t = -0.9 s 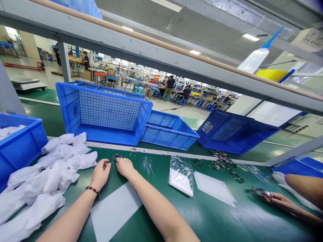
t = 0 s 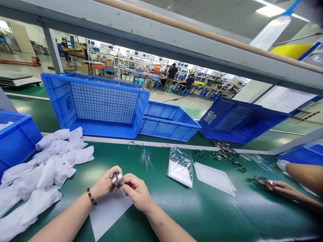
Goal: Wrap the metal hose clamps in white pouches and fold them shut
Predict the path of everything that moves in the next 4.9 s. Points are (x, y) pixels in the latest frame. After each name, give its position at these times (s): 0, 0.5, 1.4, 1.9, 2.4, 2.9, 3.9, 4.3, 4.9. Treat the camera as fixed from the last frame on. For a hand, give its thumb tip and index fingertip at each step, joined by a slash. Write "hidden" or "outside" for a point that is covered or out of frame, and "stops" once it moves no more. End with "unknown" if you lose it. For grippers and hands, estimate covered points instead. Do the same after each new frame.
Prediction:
white translucent pouch: (109, 212) (109, 212) (116, 208) (115, 210) (115, 210) (115, 210) (110, 208) (106, 209) (119, 182)
bunch of metal hose clamps: (117, 179) (118, 182) (135, 170) (134, 176) (135, 178) (133, 185) (127, 185) hidden hidden
left hand: (122, 174)/(120, 179) (125, 175)/(123, 182) (122, 192)/(122, 194) (122, 188)/(122, 194) (123, 189)/(123, 194) (124, 189)/(123, 194) (123, 179)/(120, 187) (123, 180)/(119, 186) (116, 166)/(112, 173)
right hand: (123, 186)/(121, 187) (123, 189)/(121, 192) (138, 178)/(138, 180) (139, 184)/(138, 187) (141, 187)/(140, 190) (139, 194)/(139, 199) (133, 194)/(128, 187) (129, 206)/(119, 191) (121, 204)/(127, 176)

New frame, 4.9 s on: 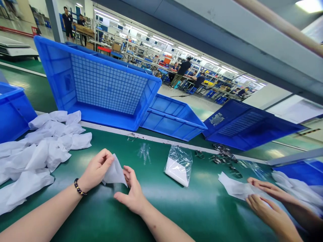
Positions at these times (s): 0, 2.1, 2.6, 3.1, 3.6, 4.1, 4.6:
white translucent pouch: (114, 173) hidden hidden (120, 172) (119, 175) (117, 180) (115, 181)

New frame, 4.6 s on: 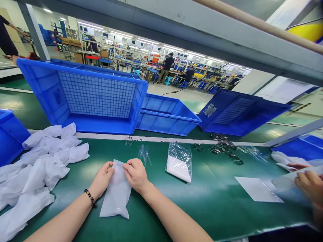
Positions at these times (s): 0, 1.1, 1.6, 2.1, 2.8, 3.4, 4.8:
white translucent pouch: (117, 190) (118, 189) (118, 189) (118, 188) (117, 199) stops
left hand: (118, 168)/(117, 166) (116, 169)/(118, 166) (116, 169)/(118, 166) (116, 168)/(114, 171) (107, 193)/(108, 193) (105, 198)/(107, 201) (106, 184)/(106, 185)
right hand: (125, 168)/(122, 167) (148, 147)/(146, 149) (151, 144)/(152, 143) (132, 171)/(132, 168) (133, 196)/(130, 199) (134, 199)/(130, 203) (133, 185)/(132, 187)

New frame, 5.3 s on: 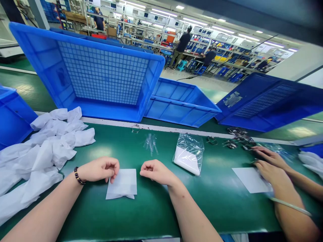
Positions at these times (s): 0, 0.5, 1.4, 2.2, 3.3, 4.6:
left hand: (114, 175)/(115, 176) (115, 183)/(113, 186) (123, 187)/(115, 183) (122, 189)/(114, 182) (123, 177)/(115, 183) (118, 172)/(117, 166)
right hand: (141, 173)/(143, 176) (134, 189)/(143, 186) (130, 190)/(142, 187) (124, 191)/(137, 192) (133, 185)/(142, 185) (138, 174)/(142, 181)

